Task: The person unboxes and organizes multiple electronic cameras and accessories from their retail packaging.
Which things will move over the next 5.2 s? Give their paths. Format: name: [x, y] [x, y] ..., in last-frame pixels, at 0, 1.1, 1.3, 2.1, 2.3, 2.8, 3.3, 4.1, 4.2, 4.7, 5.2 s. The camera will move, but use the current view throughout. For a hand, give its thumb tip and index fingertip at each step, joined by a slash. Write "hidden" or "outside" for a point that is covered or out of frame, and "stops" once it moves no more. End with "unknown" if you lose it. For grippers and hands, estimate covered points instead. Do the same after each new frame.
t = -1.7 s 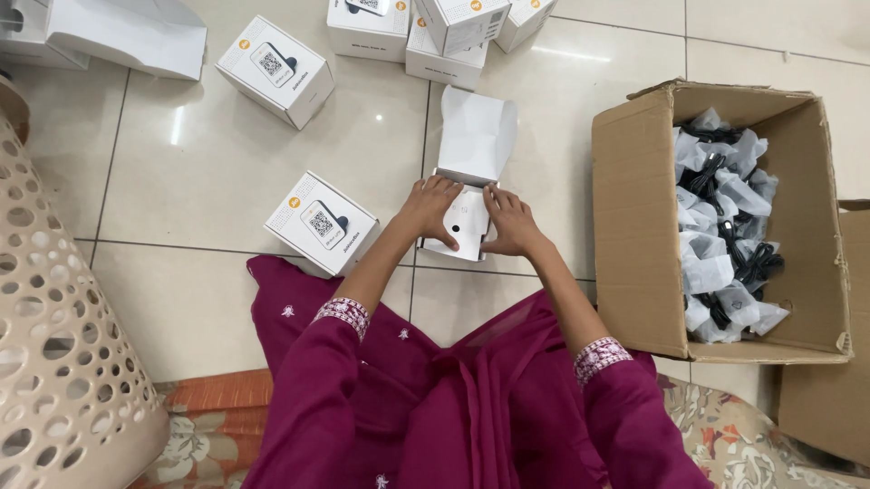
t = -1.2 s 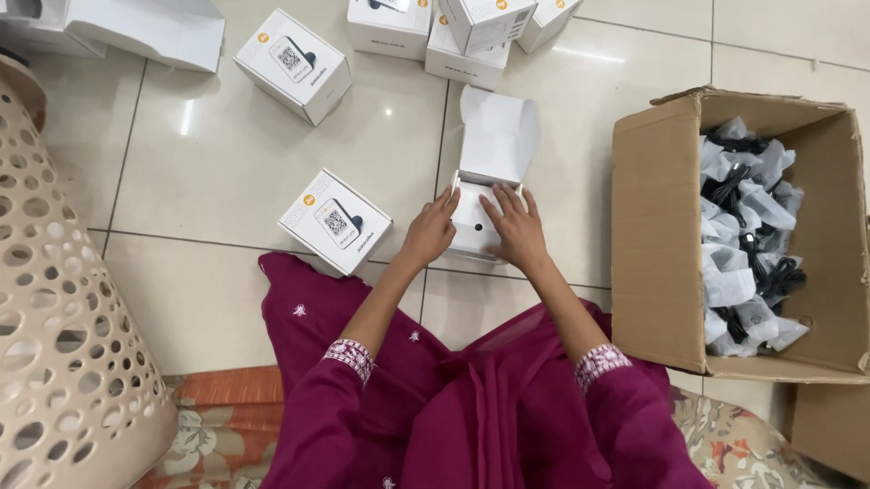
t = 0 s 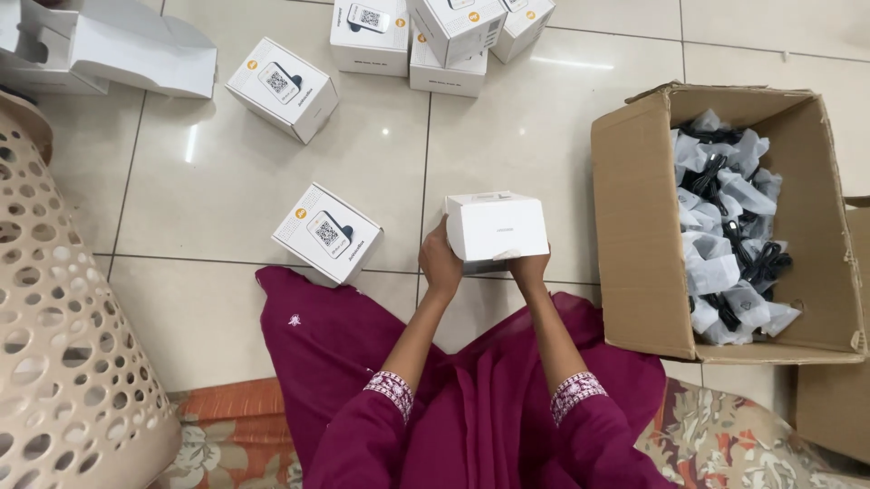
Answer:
white retail box with QR device picture: [496, 234] [496, 239] [490, 238] [515, 206] [510, 218] [515, 236] [784, 422] hidden hidden hidden hidden
white retail box with QR device picture: [328, 235] [328, 235] [328, 235] [328, 235] [328, 235] [328, 235] [328, 235] [375, 260] [390, 258] [413, 243] [447, 247]
left hand: [455, 239]/[451, 214] [458, 262]/[456, 227] [451, 264]/[450, 232] [492, 180]/[484, 200] [481, 198]/[469, 200] [498, 232]/[479, 213] [738, 429]/[744, 392] [348, 231]/[322, 224] [347, 240]/[337, 257] [425, 274]/[424, 279] [431, 248]/[403, 240]
right hand: [513, 238]/[516, 232] [500, 294]/[526, 241] [504, 296]/[524, 241] [561, 184]/[554, 185] [554, 200]/[547, 186] [550, 246]/[553, 233] [810, 466]/[811, 463] [425, 267]/[416, 263] [458, 252]/[462, 241] [455, 226]/[460, 204] [473, 255]/[477, 241]

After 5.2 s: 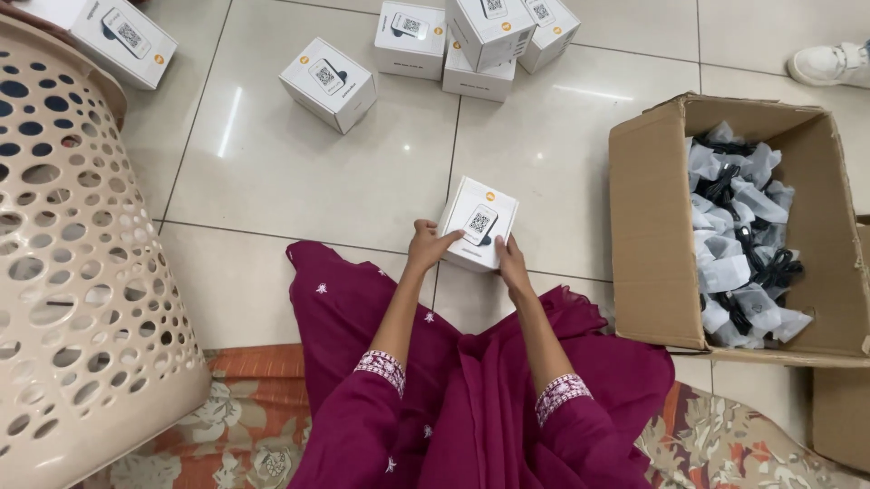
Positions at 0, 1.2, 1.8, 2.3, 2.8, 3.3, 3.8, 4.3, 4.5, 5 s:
white retail box with QR device picture: [477, 225] [473, 223] [472, 226] [477, 232] [483, 251] [484, 250] [485, 248] [484, 240] [487, 230] [496, 230]
white cardboard insert with hole: hidden hidden hidden hidden [481, 248] [483, 243] [563, 234] [580, 249] stops
left hand: [461, 230]/[434, 225] [451, 258]/[431, 233] [464, 270]/[458, 246] [496, 277]/[483, 245] [487, 290]/[466, 242] [486, 289]/[444, 235] [485, 287]/[449, 231] [480, 297]/[471, 236] [503, 274]/[493, 225] [719, 207]/[731, 201]
right hand: [500, 237]/[504, 228] [478, 240]/[478, 236] [478, 239]/[479, 235] [498, 221]/[498, 213] [487, 240]/[491, 213] [491, 269]/[497, 219] [549, 258]/[591, 240] [483, 248]/[482, 245] [496, 253]/[504, 245] [695, 264]/[704, 264]

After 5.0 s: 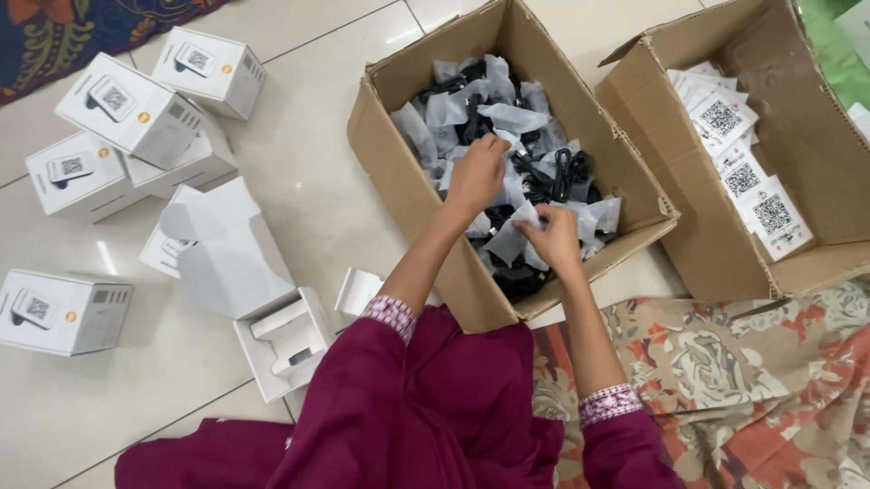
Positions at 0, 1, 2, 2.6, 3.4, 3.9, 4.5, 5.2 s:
white retail box with QR device picture: [284, 344] [284, 344] [284, 344] [315, 327] [315, 329] [311, 335] [301, 328] [251, 368]
white cardboard insert with hole: [362, 292] [362, 292] [362, 292] [362, 292] [362, 292] [362, 292] [383, 313] [284, 330]
power adapter in translucent bag: [513, 236] [337, 293] [292, 359] [333, 339] [324, 318] [326, 315] [316, 309] hidden
coiled black cable: [481, 132] [327, 299] hidden hidden hidden hidden [322, 311] hidden
left hand: [501, 160]/[507, 149] [327, 313]/[318, 307] [287, 378]/[283, 353] [308, 323]/[291, 299] [308, 331]/[297, 300] [309, 327]/[298, 301] [301, 324]/[289, 289] [279, 346]/[264, 288]
right hand: [517, 224]/[526, 216] [331, 277]/[334, 279] [315, 355]/[305, 334] [342, 360]/[323, 335] [335, 331]/[318, 305] [329, 329]/[321, 310] [355, 316]/[352, 284] [348, 315]/[329, 259]

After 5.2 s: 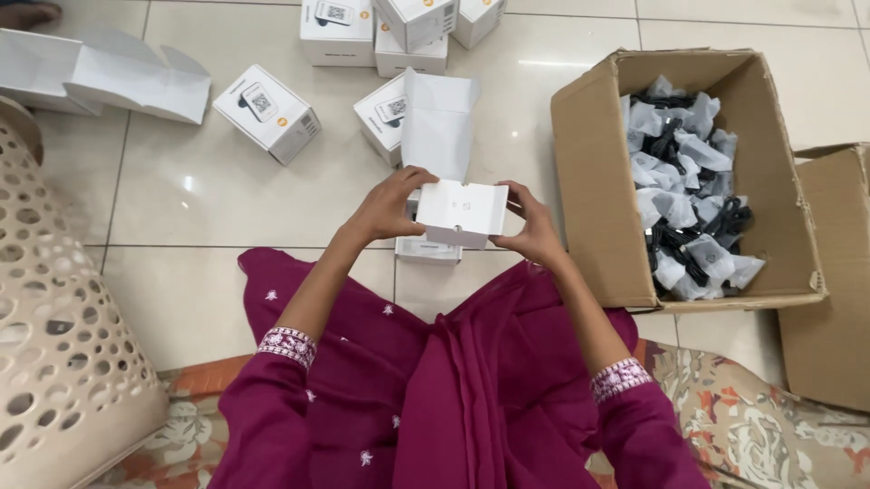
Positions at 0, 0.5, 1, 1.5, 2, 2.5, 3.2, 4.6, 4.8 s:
white retail box with QR device picture: [430, 231] [430, 231] [430, 231] [440, 219] [440, 225] [442, 228] [447, 234] [452, 231] [457, 234]
white cardboard insert with hole: [461, 212] [438, 225] [446, 224] [448, 225] [451, 232] [449, 236] [454, 233] hidden hidden
left hand: [421, 233]/[436, 180] [412, 233]/[424, 189] [417, 228]/[435, 185] [419, 223]/[441, 179] [429, 229]/[441, 195] [420, 242]/[434, 202] [443, 267]/[421, 205] [450, 261]/[387, 207] [431, 256]/[425, 214]
right hand: [492, 234]/[502, 181] [468, 244]/[476, 190] [474, 247]/[487, 187] [476, 248]/[486, 200] [483, 248]/[483, 201] [486, 255]/[480, 208] [471, 266]/[471, 210] [478, 260]/[537, 208] [502, 262]/[504, 221]

